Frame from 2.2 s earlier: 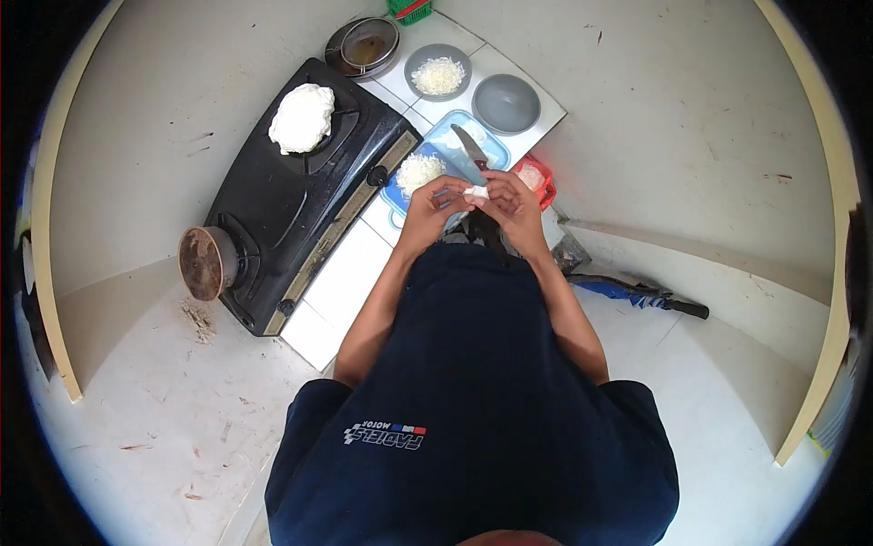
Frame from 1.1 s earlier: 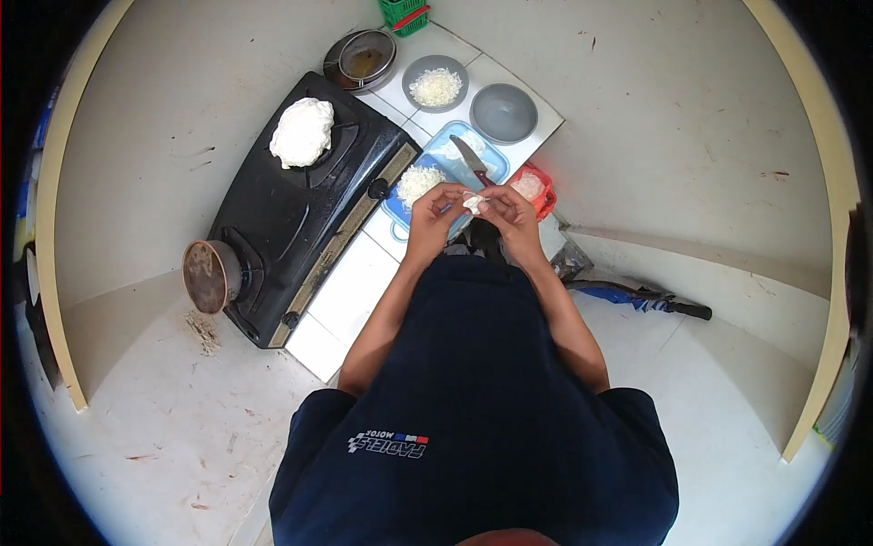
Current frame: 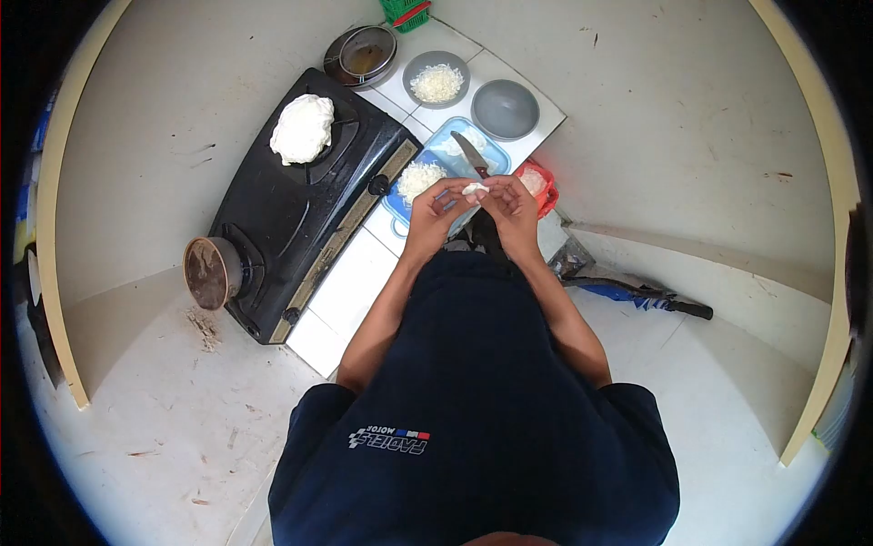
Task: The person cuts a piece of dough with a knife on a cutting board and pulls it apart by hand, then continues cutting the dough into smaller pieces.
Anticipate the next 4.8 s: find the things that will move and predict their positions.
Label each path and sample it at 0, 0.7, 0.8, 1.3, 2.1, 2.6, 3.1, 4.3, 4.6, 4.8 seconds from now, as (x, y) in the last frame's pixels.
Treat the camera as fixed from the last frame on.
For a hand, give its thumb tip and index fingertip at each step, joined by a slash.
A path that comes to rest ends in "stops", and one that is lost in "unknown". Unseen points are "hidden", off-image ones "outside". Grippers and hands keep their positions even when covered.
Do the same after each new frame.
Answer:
small piece of white dough: (475, 188) (466, 187) (465, 186) (457, 188) (467, 182) (470, 202) (460, 189) (452, 194) (435, 210) (433, 211)
left hand: (471, 198)/(474, 184) (462, 191)/(461, 176) (462, 191)/(459, 176) (455, 194)/(449, 175) (452, 192)/(453, 165) (463, 213)/(476, 187) (457, 194)/(466, 174) (456, 204)/(454, 198) (440, 218)/(429, 213) (438, 216)/(431, 210)
right hand: (479, 196)/(485, 184) (473, 202)/(472, 181) (472, 199)/(470, 178) (466, 203)/(464, 185) (469, 189)/(464, 194) (480, 200)/(458, 217) (477, 191)/(459, 197) (474, 192)/(471, 198) (481, 202)/(495, 188) (489, 196)/(500, 181)

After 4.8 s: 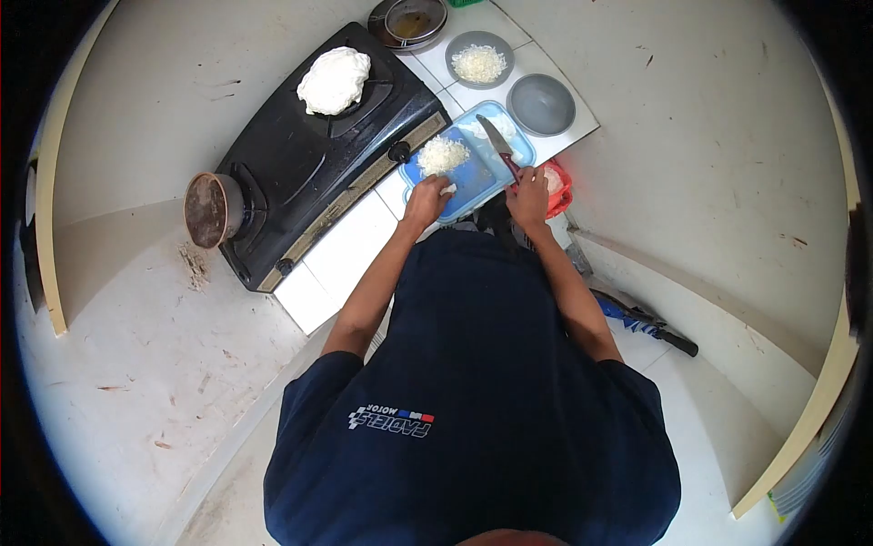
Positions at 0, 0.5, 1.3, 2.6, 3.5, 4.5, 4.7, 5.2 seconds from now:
kitchen knife with dark red handle: (502, 147) (502, 148) (494, 180) (475, 201) (480, 202) (477, 195) stops
right hand: (508, 186)/(522, 173) (515, 182)/(525, 167) (503, 206)/(506, 195) (484, 221)/(496, 218) (493, 220)/(504, 214) (492, 211)/(500, 202) stops

